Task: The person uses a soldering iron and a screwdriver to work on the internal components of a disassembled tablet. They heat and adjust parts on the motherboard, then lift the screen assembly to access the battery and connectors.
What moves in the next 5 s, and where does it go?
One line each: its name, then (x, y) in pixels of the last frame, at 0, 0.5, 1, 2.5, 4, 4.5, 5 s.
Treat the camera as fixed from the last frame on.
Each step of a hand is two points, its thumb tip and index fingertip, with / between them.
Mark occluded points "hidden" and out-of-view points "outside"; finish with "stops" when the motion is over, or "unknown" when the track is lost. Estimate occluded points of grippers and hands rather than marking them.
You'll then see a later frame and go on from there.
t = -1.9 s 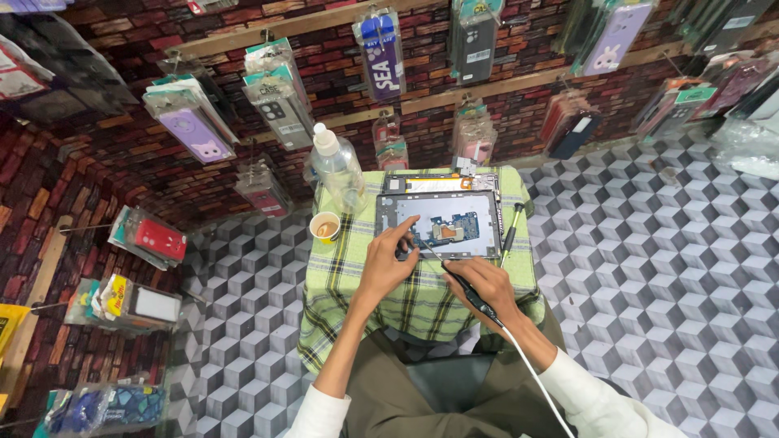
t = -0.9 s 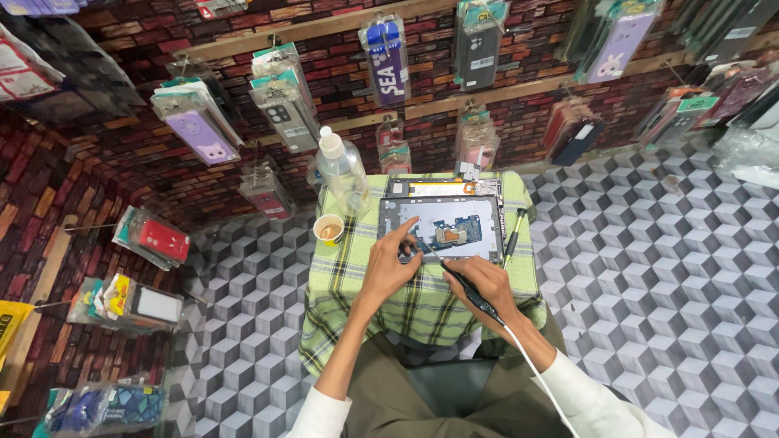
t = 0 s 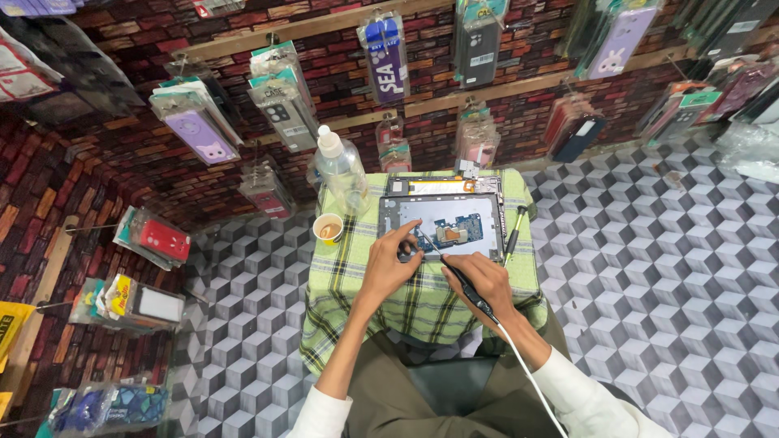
black soldering iron with white cord: (466, 285) (465, 285) (462, 288) (460, 297) stops
right hand: (445, 268)/(447, 257) (444, 269)/(446, 257) (444, 272)/(444, 257) (445, 281)/(443, 270) (448, 280)/(450, 276) stops

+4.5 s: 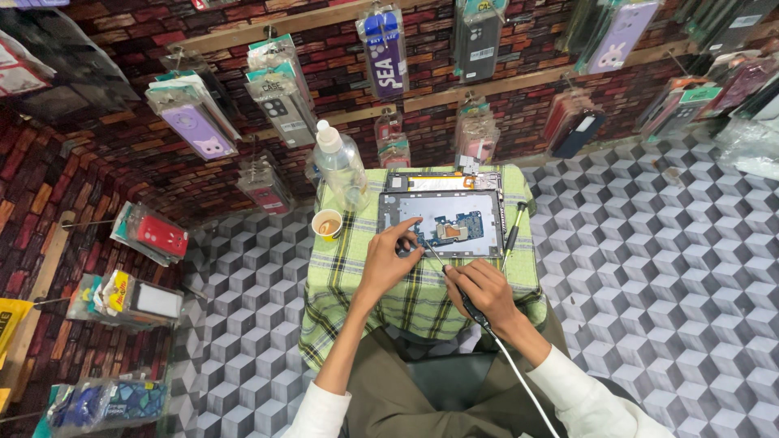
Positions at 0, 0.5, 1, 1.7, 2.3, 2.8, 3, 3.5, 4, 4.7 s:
black soldering iron with white cord: (464, 297) (464, 297) (464, 297) (464, 298) (463, 298) (464, 297) (465, 299) (471, 296) (472, 297) (495, 293)
left hand: (421, 251)/(421, 217) (421, 252)/(421, 218) (421, 251)/(421, 218) (421, 251)/(421, 218) (421, 251)/(420, 217) (421, 251)/(421, 218) (417, 245)/(421, 217) (415, 234)/(417, 223) stops
right hand: (450, 277)/(449, 269) (451, 278)/(450, 268) (449, 276)/(449, 267) (449, 277)/(449, 269) (446, 278)/(446, 271) (449, 279)/(447, 269) (449, 278)/(448, 270) (452, 281)/(449, 271) (454, 283)/(452, 275) (474, 277)/(475, 271)

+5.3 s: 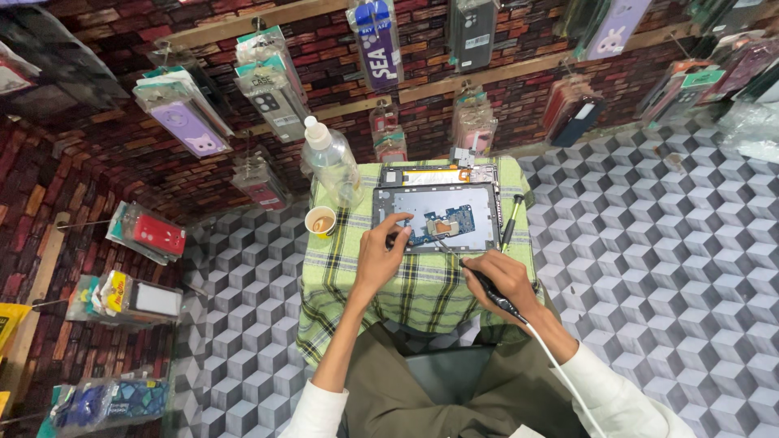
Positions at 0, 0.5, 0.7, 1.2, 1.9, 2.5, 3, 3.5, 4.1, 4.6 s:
black soldering iron with white cord: (488, 286) (514, 273) (523, 263) (522, 262) (524, 264) (526, 263) (522, 264) (515, 262) (512, 266) (523, 265)
left hand: (409, 228)/(412, 215) (423, 246)/(417, 217) (418, 246)/(415, 215) (416, 243)/(416, 218) (417, 240)/(413, 217) (417, 240)/(413, 220) (417, 240)/(414, 222) (417, 241)/(413, 222) (417, 241)/(413, 222) (402, 221)/(406, 219)
right hand: (468, 271)/(469, 264) (492, 256)/(488, 247) (500, 245)/(498, 238) (500, 242)/(499, 239) (501, 245)/(500, 241) (506, 247)/(504, 247) (502, 243)/(501, 239) (492, 245)/(495, 236) (489, 249)/(492, 238) (503, 248)/(506, 237)

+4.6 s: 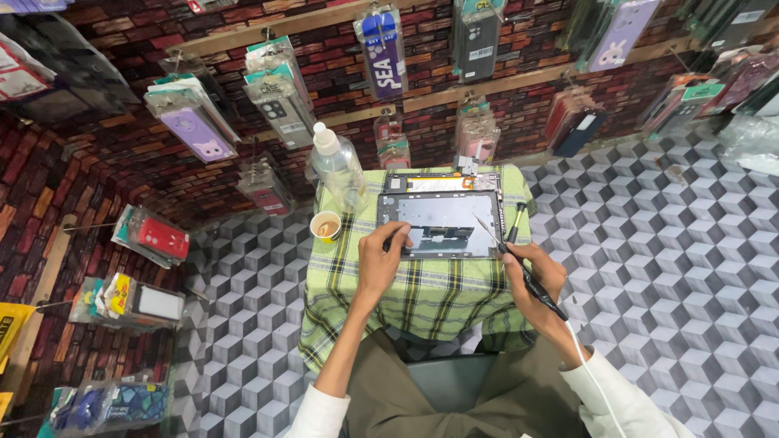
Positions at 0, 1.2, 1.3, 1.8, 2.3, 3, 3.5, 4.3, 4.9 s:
black soldering iron with white cord: (526, 273) (503, 286) (502, 284) (499, 284) (495, 285) (504, 283) (518, 281) stops
blue circuit board: (441, 232) (441, 230) (441, 229) (442, 230) (441, 227) (439, 228) (441, 233) (440, 240) (452, 248)
left hand: (406, 227)/(410, 226) (409, 230)/(407, 229) (409, 231)/(408, 229) (409, 232)/(409, 230) (409, 230)/(410, 229) (416, 237)/(414, 226) (413, 234)/(414, 225) (416, 244)/(408, 207) (426, 262)/(421, 218)
right hand: (506, 255)/(510, 245) (484, 268)/(488, 262) (483, 267)/(485, 261) (481, 271)/(483, 263) (477, 271)/(478, 261) (484, 268)/(487, 258) (499, 260)/(501, 252) (495, 261)/(497, 252) (494, 265)/(496, 256)

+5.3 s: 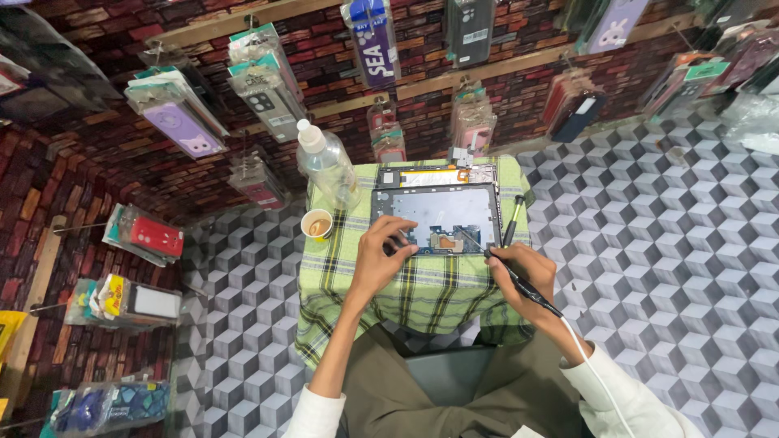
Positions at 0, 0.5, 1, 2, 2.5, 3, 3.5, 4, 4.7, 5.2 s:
black soldering iron with white cord: (516, 279) (513, 278) (513, 276) (506, 280) stops
left hand: (417, 251)/(416, 225) (413, 242)/(414, 220) (412, 239)/(417, 220) (411, 237)/(408, 208) (412, 237)/(411, 221) (412, 237)/(413, 213) stops
right hand: (494, 259)/(495, 251) (491, 259)/(494, 251) (490, 256)/(493, 250) (485, 262)/(488, 255) stops

